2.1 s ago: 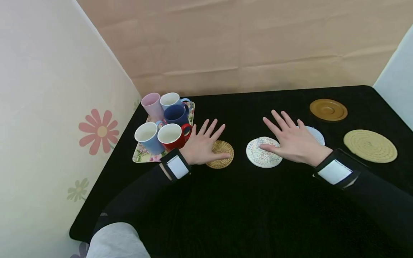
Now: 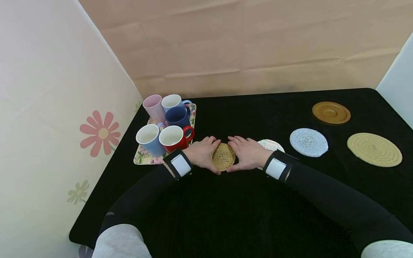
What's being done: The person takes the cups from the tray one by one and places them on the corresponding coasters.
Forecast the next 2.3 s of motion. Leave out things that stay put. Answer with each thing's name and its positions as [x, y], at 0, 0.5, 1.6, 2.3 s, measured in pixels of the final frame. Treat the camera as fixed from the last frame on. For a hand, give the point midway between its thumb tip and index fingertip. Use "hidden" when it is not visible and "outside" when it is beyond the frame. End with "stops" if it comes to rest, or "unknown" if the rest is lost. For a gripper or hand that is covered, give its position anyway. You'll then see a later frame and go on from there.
small brown wicker coaster: [223, 157] [224, 156] [231, 141] [234, 132]
left hand: [224, 157] [226, 156] [232, 142] [235, 133]
right hand: [230, 158] [232, 156] [239, 141] [241, 131]

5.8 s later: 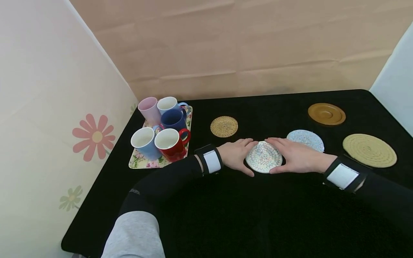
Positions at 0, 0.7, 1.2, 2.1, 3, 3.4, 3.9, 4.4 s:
white speckled woven coaster: [264, 157] [263, 157] [262, 157] [263, 156] [262, 147] [262, 143] [262, 137] [261, 130]
left hand: [261, 158] [262, 158] [263, 157] [264, 157] [263, 148] [263, 143] [263, 137] [262, 130]
right hand: [272, 156] [270, 158] [268, 161] [269, 161] [269, 151] [269, 146] [269, 140] [268, 132]

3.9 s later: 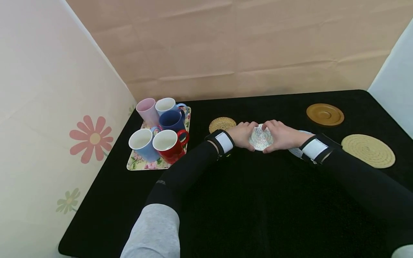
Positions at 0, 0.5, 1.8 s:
white speckled woven coaster: [261, 138] [260, 131] [258, 125]
left hand: [261, 138] [260, 131] [259, 125]
right hand: [267, 140] [266, 133] [264, 126]

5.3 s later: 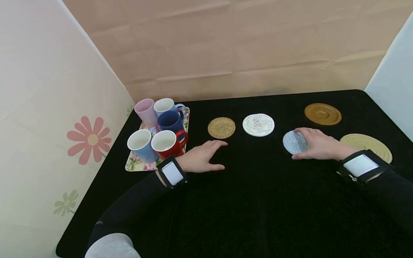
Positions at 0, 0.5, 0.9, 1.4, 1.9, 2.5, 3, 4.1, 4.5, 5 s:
light blue woven coaster: [301, 144] [302, 145] [301, 145] [299, 148] [290, 152] [279, 156] [264, 159] [264, 160] [264, 160] [261, 161]
left hand: [229, 156] [228, 156] [227, 157] [227, 157] [226, 159] [225, 161] [223, 161] [273, 160] [272, 160] [268, 162]
right hand: [299, 144] [299, 144] [298, 145] [295, 148] [286, 153] [277, 158] [262, 162] [277, 160] [274, 162] [269, 164]

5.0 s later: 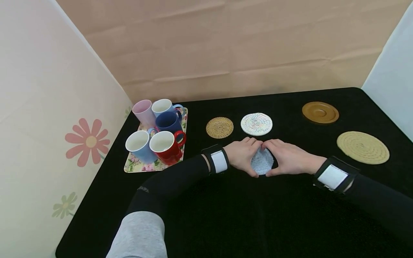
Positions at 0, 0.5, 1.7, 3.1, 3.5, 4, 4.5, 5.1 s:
light blue woven coaster: [259, 160] [252, 161] [236, 160] [222, 160] stops
left hand: [266, 161] [258, 162] [241, 162] [228, 161] [227, 161] [227, 161] [226, 161] [233, 154]
right hand: [268, 163] [261, 164] [247, 165] [233, 164] [232, 164] [232, 164] [232, 164] [260, 163]

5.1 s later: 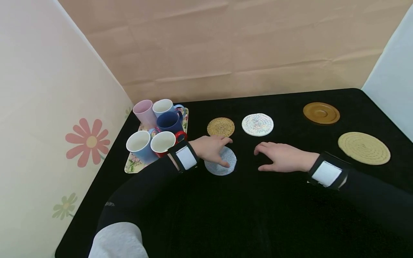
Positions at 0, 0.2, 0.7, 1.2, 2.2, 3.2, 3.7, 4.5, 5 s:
large beige woven coaster: [364, 148] [364, 148] [364, 148] [364, 148] [356, 149] [320, 148] [307, 151] [284, 155] [272, 156]
left hand: [235, 154] [245, 152] [249, 155] [246, 155] [235, 155] [258, 155] [260, 155] [255, 154] [250, 152]
right hand: [261, 163] [283, 155] [345, 139] [366, 144] [356, 147] [317, 152] [304, 154] [283, 160] [272, 161]

